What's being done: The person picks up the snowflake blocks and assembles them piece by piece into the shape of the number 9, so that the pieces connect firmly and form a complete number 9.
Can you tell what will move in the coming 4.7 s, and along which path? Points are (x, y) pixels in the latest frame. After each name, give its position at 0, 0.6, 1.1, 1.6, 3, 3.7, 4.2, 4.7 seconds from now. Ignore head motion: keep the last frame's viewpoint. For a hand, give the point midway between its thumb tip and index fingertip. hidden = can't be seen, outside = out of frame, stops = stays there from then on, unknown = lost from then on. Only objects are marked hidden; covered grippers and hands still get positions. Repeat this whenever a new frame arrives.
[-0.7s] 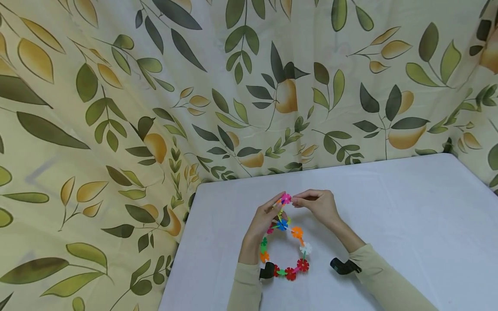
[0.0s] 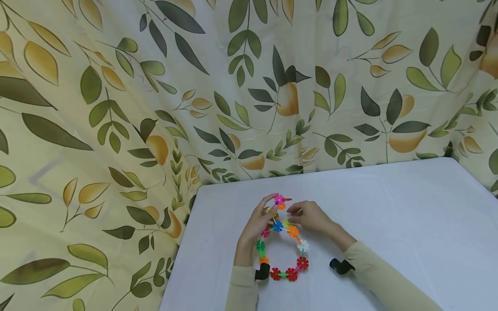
yellow-green snowflake block: (286, 224) (291, 216) (293, 199) (295, 198) (283, 199) (284, 199) (283, 199) (287, 199)
orange snowflake block: (282, 206) (282, 206) (282, 206) (282, 206) (282, 206) (287, 207) (292, 201) (295, 201)
dark red snowflake block: (287, 200) (284, 199) (285, 199) (287, 199) (276, 200) (276, 201) (276, 201) (280, 202)
right hand: (297, 215) (300, 213) (305, 196) (306, 195) (293, 205) (298, 206) (302, 204) (303, 203)

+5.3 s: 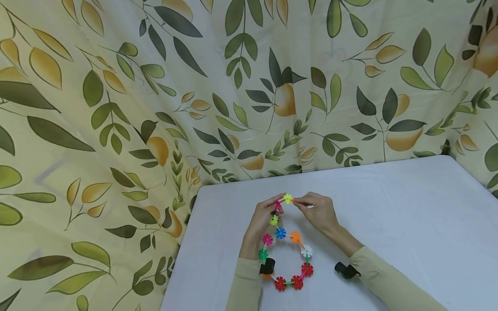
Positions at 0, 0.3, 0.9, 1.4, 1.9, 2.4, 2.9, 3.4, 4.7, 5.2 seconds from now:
multicolored snowflake block assembly: (284, 247) (284, 247) (286, 248) (286, 249) (286, 249) (288, 250) (290, 253) (289, 243) (289, 215) (294, 208)
yellow-green snowflake block: (287, 199) (289, 201) (295, 204) (295, 205) (298, 207) (303, 209) (309, 213) (317, 213) (328, 213) (331, 222)
orange snowflake block: (296, 201) (297, 203) (302, 205) (301, 207) hidden hidden hidden (319, 224) (327, 223) (326, 230)
dark red snowflake block: (282, 202) (283, 204) (289, 205) (289, 207) (291, 207) (295, 209) (301, 212) (310, 209) (325, 208) (324, 217)
left hand: (290, 198) (290, 199) (293, 197) (292, 199) (278, 210) (278, 260) (277, 266) (277, 251) (273, 216) (275, 204)
right hand: (303, 202) (303, 206) (307, 205) (307, 208) (309, 209) (315, 211) (320, 215) (326, 214) (335, 213) (335, 212)

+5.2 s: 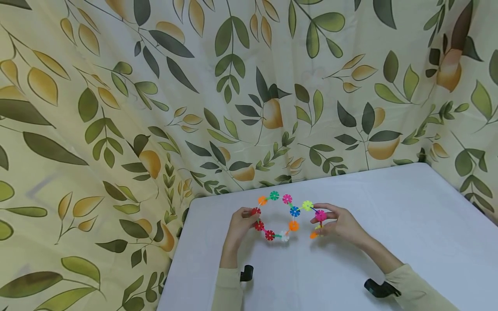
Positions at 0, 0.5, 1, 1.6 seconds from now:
yellow-green snowflake block: (320, 227) (318, 239) (308, 249) (302, 250)
orange snowflake block: (314, 235) (311, 242) (300, 251) (295, 251)
dark red snowflake block: (313, 223) (312, 232) (311, 241) (309, 242)
left hand: (266, 212) (268, 201) (273, 190) (279, 187)
right hand: (323, 218) (322, 222) (316, 229) (315, 231)

